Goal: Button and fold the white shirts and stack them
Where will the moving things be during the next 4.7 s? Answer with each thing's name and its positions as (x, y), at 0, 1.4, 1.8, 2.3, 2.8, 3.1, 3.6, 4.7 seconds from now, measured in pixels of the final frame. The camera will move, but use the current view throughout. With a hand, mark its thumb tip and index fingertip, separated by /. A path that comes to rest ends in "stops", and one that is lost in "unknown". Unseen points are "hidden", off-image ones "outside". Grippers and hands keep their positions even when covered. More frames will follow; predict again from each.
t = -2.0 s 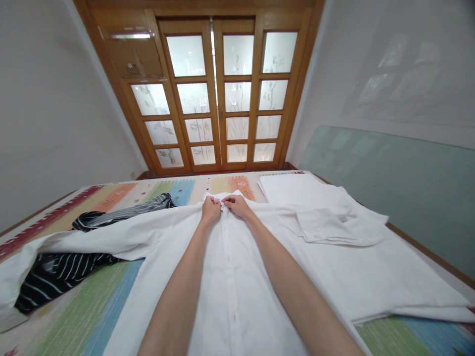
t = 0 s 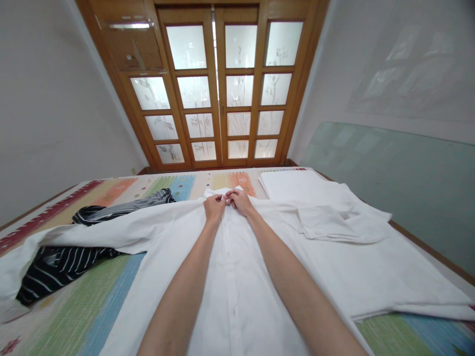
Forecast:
left hand: (225, 199)/(226, 197) (223, 200)/(218, 198) (222, 201)/(220, 198) (222, 199)/(224, 198) (220, 199)/(223, 198) (214, 201)/(218, 193) (208, 199)/(211, 193) (215, 202)/(215, 195)

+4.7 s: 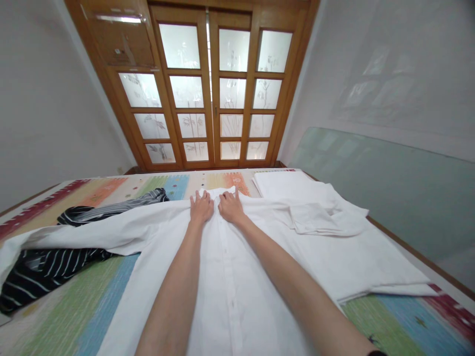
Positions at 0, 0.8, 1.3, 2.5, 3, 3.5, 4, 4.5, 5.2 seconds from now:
white button-up shirt: (226, 260) (224, 262) (224, 262) (228, 270) (228, 272) (227, 273) (227, 275) stops
left hand: (210, 201)/(210, 194) (213, 209)/(212, 200) (216, 225)/(215, 214) (219, 225)/(222, 222) (219, 224)/(220, 225) (220, 224)/(221, 223) (223, 224)/(220, 221) (224, 222)/(221, 225) (220, 225)/(221, 226)
right hand: (220, 203)/(219, 198) (214, 229)/(220, 211) (222, 225)/(221, 212) (227, 222)/(224, 222) (226, 221)/(223, 224) stops

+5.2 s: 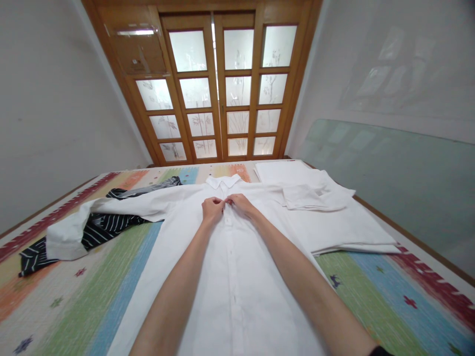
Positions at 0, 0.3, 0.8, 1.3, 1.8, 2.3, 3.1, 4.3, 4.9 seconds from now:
right hand: (229, 198)/(224, 204) (230, 198)/(224, 204) (229, 200)/(224, 204) (229, 200)/(224, 205) (228, 201)/(224, 203) (226, 202)/(225, 204) (226, 202)/(226, 205) (228, 200)/(228, 201) (225, 208)/(222, 200)

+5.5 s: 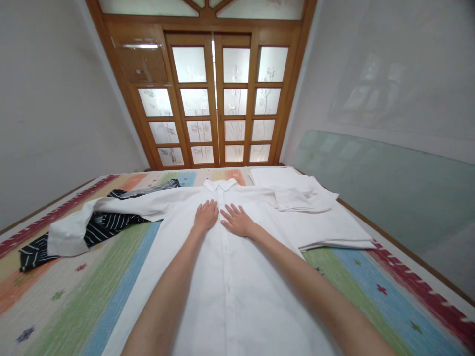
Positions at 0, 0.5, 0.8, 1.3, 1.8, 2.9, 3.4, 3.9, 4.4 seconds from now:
left hand: (216, 209)/(217, 203) (218, 220)/(218, 210) (219, 221)/(221, 216) (220, 224)/(223, 224) (222, 225)/(220, 231) (223, 222)/(217, 227) stops
right hand: (221, 223)/(220, 211) (222, 237)/(222, 227) (219, 218)/(224, 222) (225, 220)/(225, 224) (226, 220)/(224, 223) (226, 219)/(223, 223) (226, 219)/(225, 225) (225, 224)/(223, 224) (222, 220)/(226, 226)

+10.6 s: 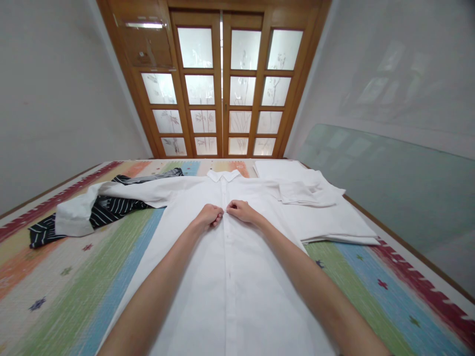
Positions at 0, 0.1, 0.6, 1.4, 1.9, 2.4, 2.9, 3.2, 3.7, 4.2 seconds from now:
left hand: (224, 214)/(219, 215) (224, 214)/(220, 215) (225, 212)/(222, 215) (221, 212)/(222, 212) (221, 215)/(225, 213) (221, 218)/(228, 212) (222, 233)/(226, 219) (223, 244)/(225, 225) (225, 243)/(229, 241) (225, 241)/(227, 243)
right hand: (228, 210)/(227, 212) (228, 210)/(228, 212) (227, 210)/(227, 213) (228, 210)/(227, 212) (227, 210)/(228, 210) (227, 214)/(226, 205) (229, 238)/(224, 220) (231, 256)/(224, 237) (226, 242)/(230, 246) (231, 240)/(233, 243)

